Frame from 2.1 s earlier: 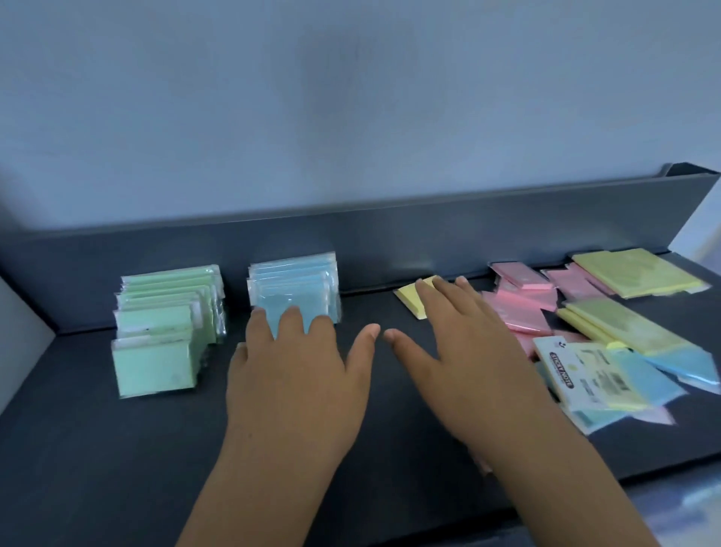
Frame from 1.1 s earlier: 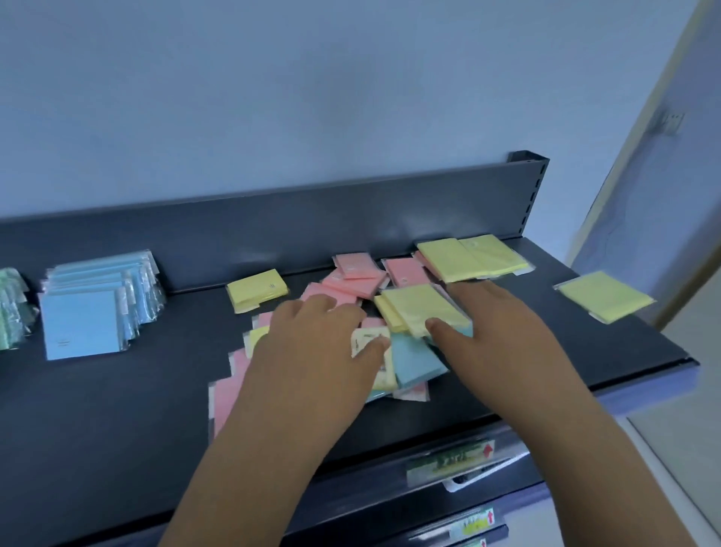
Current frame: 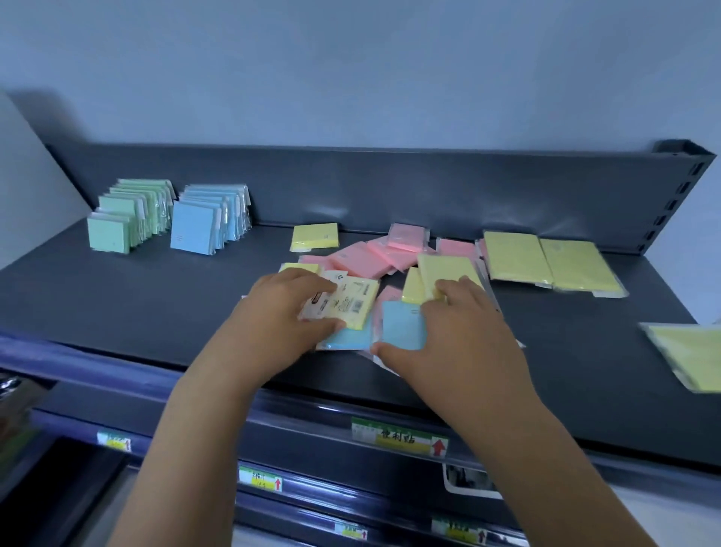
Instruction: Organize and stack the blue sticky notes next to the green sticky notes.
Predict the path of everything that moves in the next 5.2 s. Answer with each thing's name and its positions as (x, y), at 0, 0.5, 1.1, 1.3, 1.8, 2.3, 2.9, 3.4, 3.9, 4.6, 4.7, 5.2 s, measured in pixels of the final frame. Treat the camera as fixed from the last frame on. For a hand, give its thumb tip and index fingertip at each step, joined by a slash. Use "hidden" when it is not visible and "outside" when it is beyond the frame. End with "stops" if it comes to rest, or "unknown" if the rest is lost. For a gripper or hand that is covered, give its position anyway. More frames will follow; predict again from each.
small blue sticky note pack: (404, 325) (411, 317) (475, 306) (506, 304) (546, 250) (412, 230) (218, 232) (172, 229) (188, 235) stops
left hand: (346, 324)/(336, 289) (340, 311)/(327, 284) (446, 291)/(447, 272) (471, 297)/(474, 269) (546, 306)/(542, 296) (375, 252)/(375, 254) (165, 221)/(155, 217) (131, 219)/(121, 202) (135, 232)/(159, 224) (112, 215)/(160, 208) (127, 221)/(173, 206) (238, 270)/(297, 265)
right hand: (372, 342)/(416, 325) (388, 330)/(428, 335) (462, 336)/(470, 294) (518, 313)/(527, 269) (578, 283)/(582, 266) (411, 275)/(432, 256) (235, 245)/(209, 225) (148, 219)/(152, 228) (175, 222)/(185, 220) (142, 222)/(209, 202) (159, 228)/(224, 209) (295, 295)/(349, 268)

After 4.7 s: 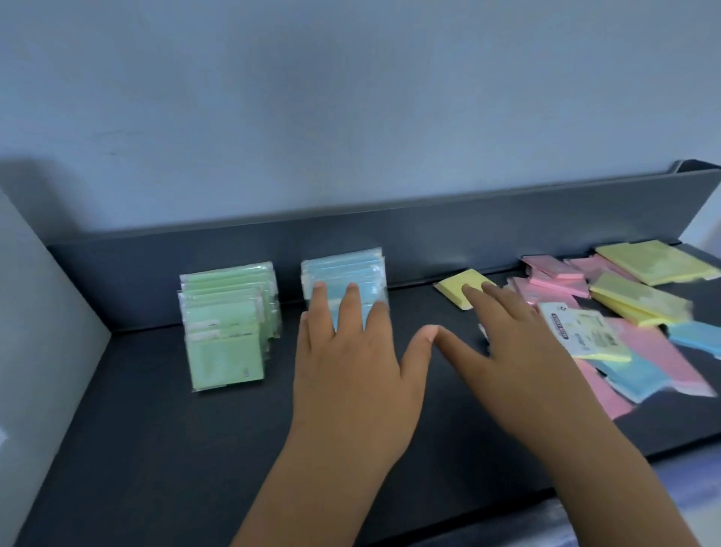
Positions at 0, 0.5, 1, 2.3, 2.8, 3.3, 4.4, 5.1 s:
small blue sticky note pack: (696, 336) (696, 336) (712, 337) outside (639, 309) (521, 290) (354, 324) (362, 333)
left hand: (434, 329)/(384, 294) (648, 346)/(552, 322) (707, 305)/(647, 293) outside (660, 313)/(668, 309) (527, 289)/(539, 286) (321, 343)/(324, 322) (348, 337)/(336, 324)
right hand: (435, 327)/(462, 281) (630, 353)/(635, 309) outside outside outside (579, 298)/(574, 296) (348, 342)/(362, 348) (370, 362)/(407, 307)

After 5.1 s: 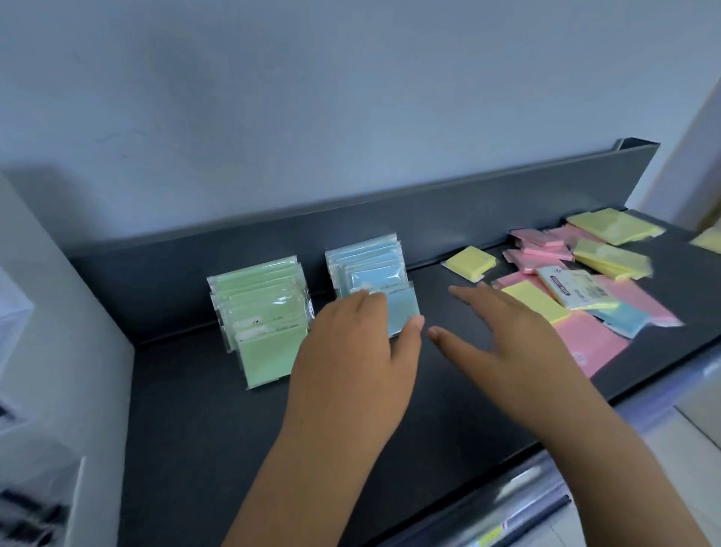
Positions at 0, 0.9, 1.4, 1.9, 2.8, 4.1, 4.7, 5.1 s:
small blue sticky note pack: (623, 318) (623, 318) (623, 318) (623, 318) (609, 300) (499, 287) (390, 301) (388, 308)
yellow sticky note pack with barcode label: (577, 288) (577, 288) (577, 288) (577, 288) (572, 290) (565, 277) stops
left hand: (419, 309)/(393, 301) (688, 312)/(647, 304) (687, 284)/(646, 271) (706, 262)/(679, 257) (674, 287)/(691, 308) (500, 288)/(500, 307) (400, 295)/(402, 329) (397, 307)/(392, 318)
right hand: (431, 331)/(447, 280) (690, 309)/(674, 283) (665, 286)/(650, 260) (701, 266)/(669, 254) (626, 278)/(610, 282) (555, 289)/(567, 302) (407, 321)/(410, 331) (402, 319)/(426, 335)

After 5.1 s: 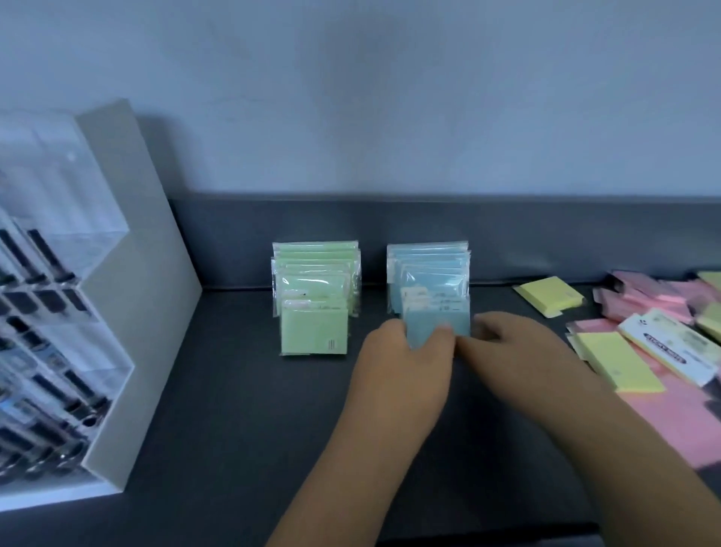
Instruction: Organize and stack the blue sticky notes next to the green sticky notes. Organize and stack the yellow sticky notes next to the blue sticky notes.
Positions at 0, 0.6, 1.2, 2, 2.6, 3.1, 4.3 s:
large yellow sticky note pack: outside outside outside outside outside outside (633, 264)
left hand: (443, 318)/(436, 329) (648, 391)/(580, 351) outside outside outside outside (622, 250)/(622, 258)
right hand: (447, 333)/(469, 358) (638, 373)/(648, 334) outside outside outside outside (707, 251)/(714, 232)

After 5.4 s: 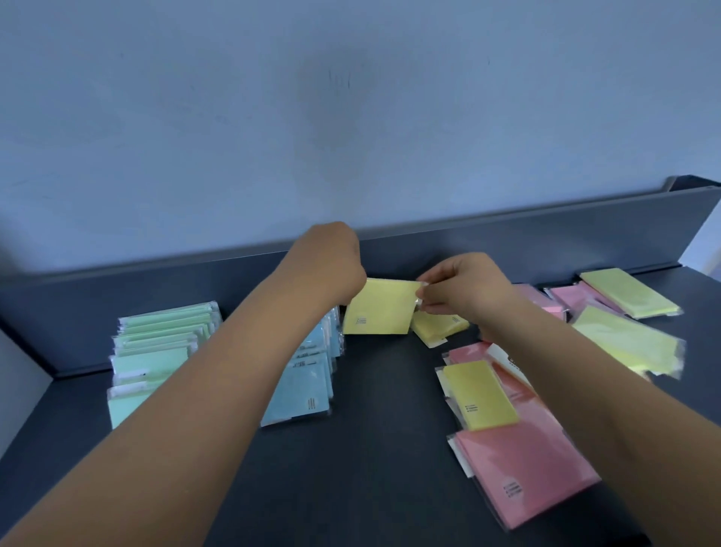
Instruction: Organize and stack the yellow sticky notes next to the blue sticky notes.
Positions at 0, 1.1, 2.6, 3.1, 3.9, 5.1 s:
large yellow sticky note pack: (381, 307) (400, 299) stops
left hand: (336, 281)/(349, 279) (377, 292)/(365, 289) (516, 302)/(448, 277) (698, 316)/(586, 285) outside outside
right hand: (422, 297)/(420, 290) (442, 283)/(440, 280) (541, 304)/(534, 261) (705, 320)/(673, 277) outside outside

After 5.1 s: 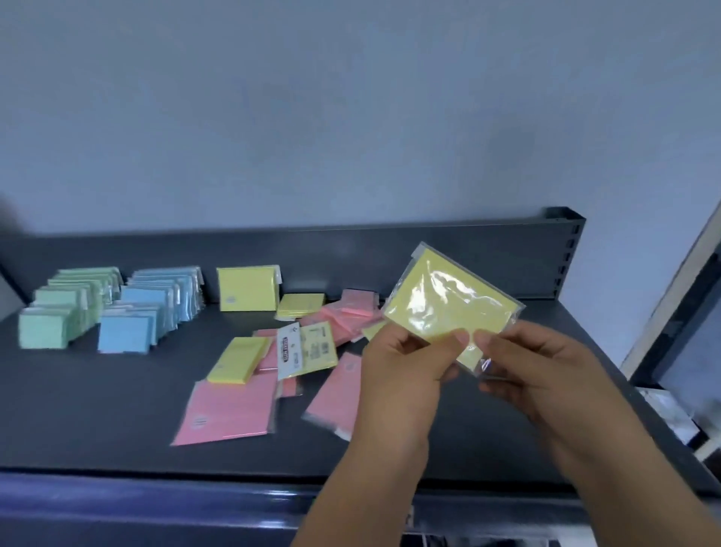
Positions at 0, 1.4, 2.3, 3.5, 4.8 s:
large yellow sticky note pack: (451, 307) (217, 288) (244, 290) (240, 284) (240, 284)
left hand: (463, 332)/(453, 323) (117, 284)/(122, 262) (182, 295)/(208, 294) (215, 279)/(226, 250) (456, 283)/(433, 299)
right hand: (476, 337)/(476, 347) (217, 288)/(212, 283) (252, 295)/(247, 291) (241, 282)/(290, 262) (483, 295)/(503, 294)

